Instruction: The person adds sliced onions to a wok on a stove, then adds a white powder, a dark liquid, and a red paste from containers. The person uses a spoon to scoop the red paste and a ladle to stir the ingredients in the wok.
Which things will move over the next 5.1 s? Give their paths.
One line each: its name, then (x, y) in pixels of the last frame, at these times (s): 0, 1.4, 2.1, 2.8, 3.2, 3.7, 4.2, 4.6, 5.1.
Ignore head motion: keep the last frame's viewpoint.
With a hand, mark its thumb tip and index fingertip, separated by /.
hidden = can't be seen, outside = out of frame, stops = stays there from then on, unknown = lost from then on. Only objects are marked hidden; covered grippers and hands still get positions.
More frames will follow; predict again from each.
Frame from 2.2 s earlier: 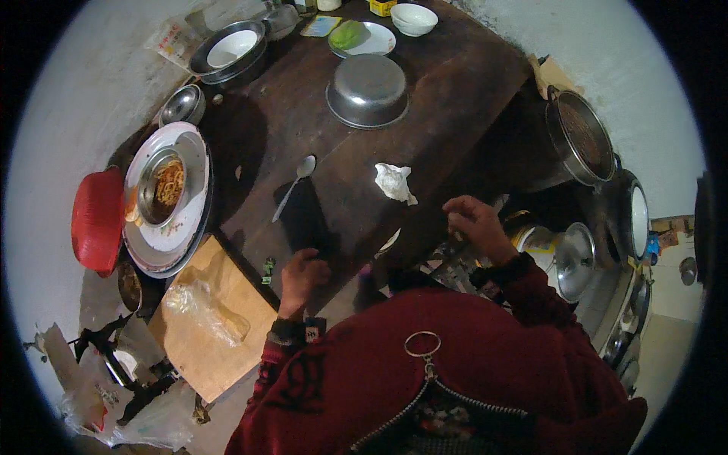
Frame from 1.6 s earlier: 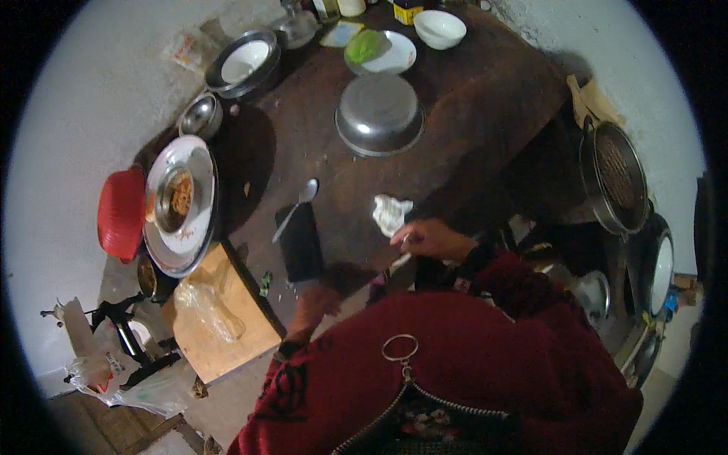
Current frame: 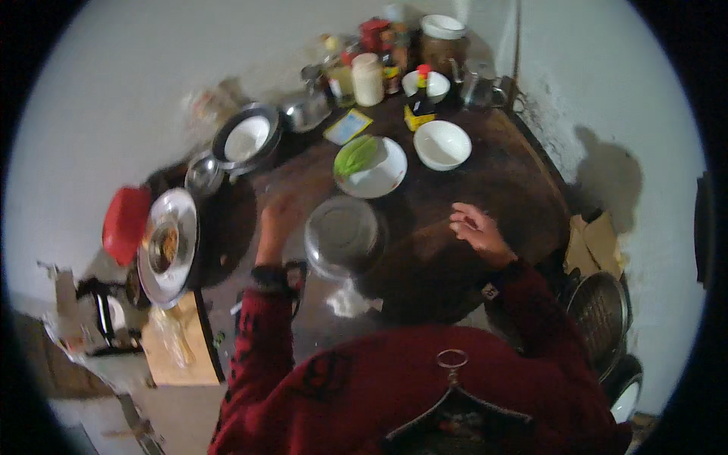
white enamel plate with green chayote: (371, 167) (370, 170) (360, 149) (458, 106) (503, 38) (479, 19) (451, 23) (448, 20) (447, 20)
left hand: (293, 205)/(297, 200) (336, 174)/(340, 172) (317, 163)/(324, 156) (380, 136)/(385, 121) (377, 74)/(378, 70) (369, 81)/(369, 79) (355, 101)/(355, 100) (356, 106)/(356, 105) (352, 112)/(353, 110)
right hand: (455, 227)/(453, 210) (454, 216)/(451, 220) (449, 200)/(444, 204) (509, 104)/(492, 105) (535, 49)/(520, 51) (501, 26)/(490, 29) (472, 27)/(463, 31) (472, 22)/(463, 27) (470, 20)/(462, 27)

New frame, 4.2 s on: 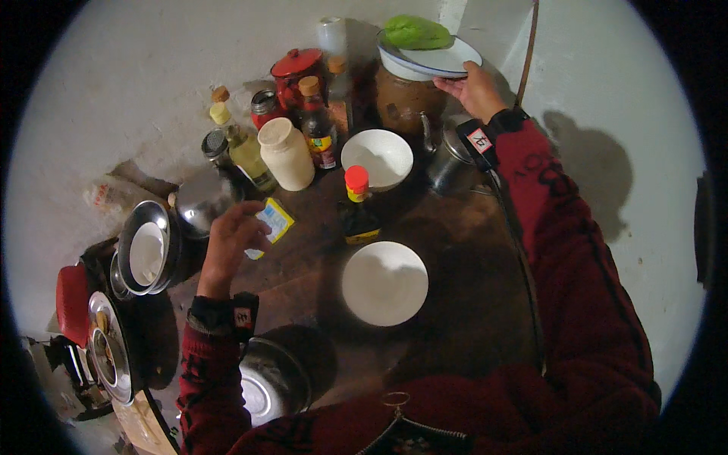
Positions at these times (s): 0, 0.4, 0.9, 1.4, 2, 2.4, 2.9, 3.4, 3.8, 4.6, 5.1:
white enamel plate with green chayote: (431, 52) (427, 45) (424, 44) stops
soy sauce bottle with red cap and yellow label: (359, 213) (359, 213) (359, 213) (359, 213) (356, 211) (289, 233) (241, 327) (343, 423) outside outside outside
left hand: (257, 220)/(262, 208) (262, 220)/(267, 210) (261, 221)/(266, 211) (266, 221)/(270, 209) (370, 198)/(364, 177) (293, 202)/(287, 192) (199, 281)/(200, 267) outside/(344, 433) outside outside outside
right hand: (465, 60)/(449, 63) (465, 50)/(449, 55) (462, 45)/(448, 55) (461, 43)/(446, 58) (497, 164)/(476, 150) (476, 209)/(455, 195) (366, 346)/(361, 267) (351, 438)/(340, 387) outside/(327, 416) outside outside

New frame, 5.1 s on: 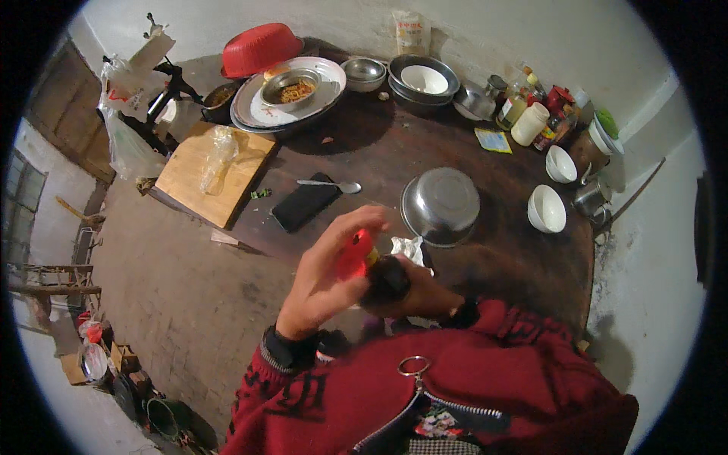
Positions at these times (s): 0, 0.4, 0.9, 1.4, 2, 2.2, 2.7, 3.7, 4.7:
soy sauce bottle with red cap and yellow label: (380, 275) (357, 276) (263, 316) (224, 345) (208, 395) (201, 400) (169, 403) outside outside
left hand: (369, 281)/(374, 216) (359, 273)/(318, 195) (248, 319)/(232, 282) (196, 359)/(184, 343) (181, 406)/(168, 399) (175, 408)/(164, 402) (146, 404)/(139, 402) outside outside
right hand: (377, 311)/(376, 264) (365, 313)/(355, 263) (269, 347)/(245, 301) (252, 370)/(224, 341) (230, 404)/(199, 393) (218, 403)/(190, 400) (178, 399)/(164, 401) outside outside

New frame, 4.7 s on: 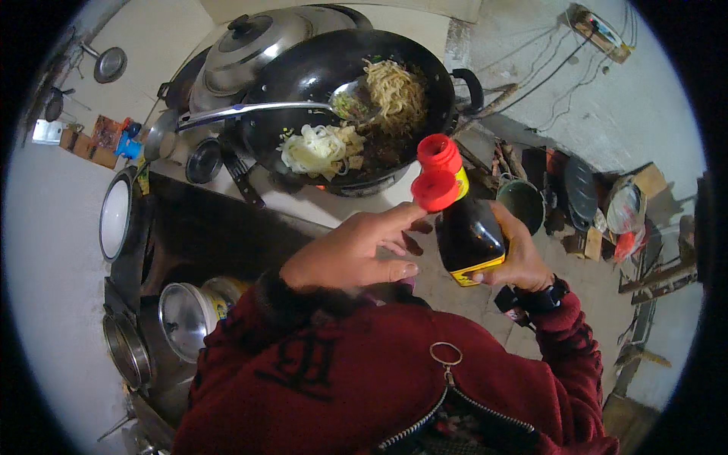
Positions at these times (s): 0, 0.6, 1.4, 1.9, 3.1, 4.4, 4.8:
soy sauce bottle with red cap and yellow label: (464, 223) (427, 174) (440, 185) (424, 175) (420, 164) (467, 142) (466, 135)
left hand: (409, 274)/(435, 215) (274, 179)/(307, 110) (327, 227)/(327, 151) (308, 229)/(311, 156) (304, 220)/(298, 143) (389, 107)/(402, 65) (393, 91)/(405, 61)
right hand: (475, 279)/(468, 211) (444, 228)/(440, 162) (456, 229)/(459, 168) (442, 219)/(449, 162) (433, 204)/(443, 150) (482, 162)/(484, 153) (483, 150)/(480, 148)

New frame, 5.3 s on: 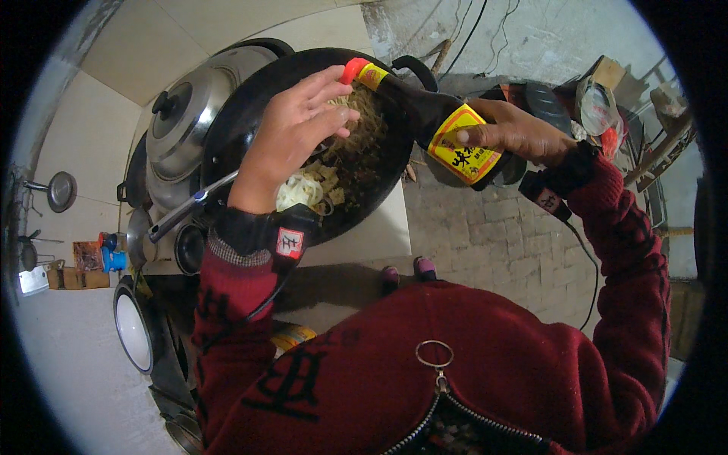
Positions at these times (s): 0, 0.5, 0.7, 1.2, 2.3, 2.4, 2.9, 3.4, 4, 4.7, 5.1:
soy sauce bottle with red cap and yellow label: (438, 125) (435, 119) (436, 122) (435, 130) (426, 138) (426, 142) (417, 210) (386, 294) (353, 345) (358, 452) outside
left hand: (345, 107)/(344, 71) (346, 99)/(346, 67) (349, 99)/(348, 67) (346, 102)/(344, 66) (343, 103)/(339, 76) (343, 104)/(338, 79) (289, 134)/(296, 123) (282, 283)/(300, 281) (232, 439)/(198, 419) outside outside
right hand: (460, 138)/(451, 130) (457, 133)/(452, 127) (461, 135)/(454, 128) (459, 147)/(451, 133) (456, 160)/(444, 140) (458, 167)/(445, 143) (460, 255)/(424, 194) (420, 319)/(375, 280) (392, 355)/(344, 331) outside/(354, 440) outside/(356, 453)

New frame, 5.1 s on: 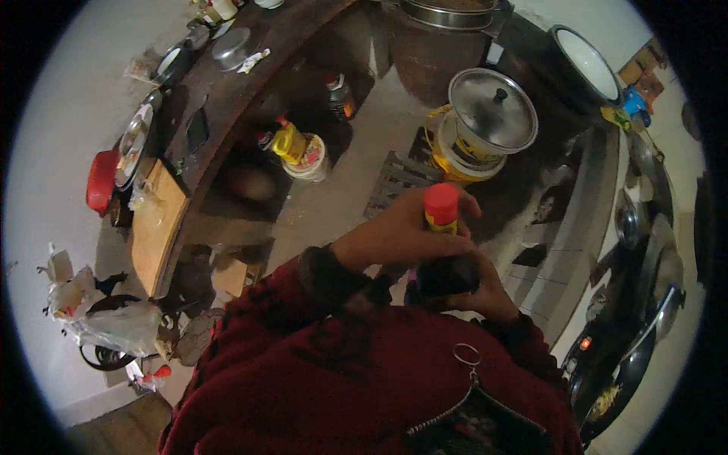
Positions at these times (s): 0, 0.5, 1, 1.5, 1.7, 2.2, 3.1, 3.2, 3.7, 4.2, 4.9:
soy sauce bottle with red cap and yellow label: (445, 253) (373, 221) (256, 165) (210, 154) (205, 141) (182, 109) (173, 73) (175, 70) (187, 39) (223, 20) (223, 18)
left hand: (464, 247)/(475, 211) (389, 206)/(397, 185) (270, 158)/(271, 146) (219, 140)/(218, 129) (210, 124)/(209, 115) (190, 96)/(190, 91) (170, 64)/(170, 60) (171, 61)/(171, 57) (185, 26)/(185, 25) (221, 9)/(220, 10) (217, 16)/(214, 16)
right hand: (445, 302)/(446, 243) (385, 266)/(381, 206) (326, 207)/(332, 168) (338, 185)/(340, 168) (324, 174)/(328, 159) (301, 139)/(310, 126) (308, 80)/(316, 74) (308, 75)/(317, 71) (331, 50)/(340, 48) (337, 43)/(344, 43) (338, 38)/(345, 42)

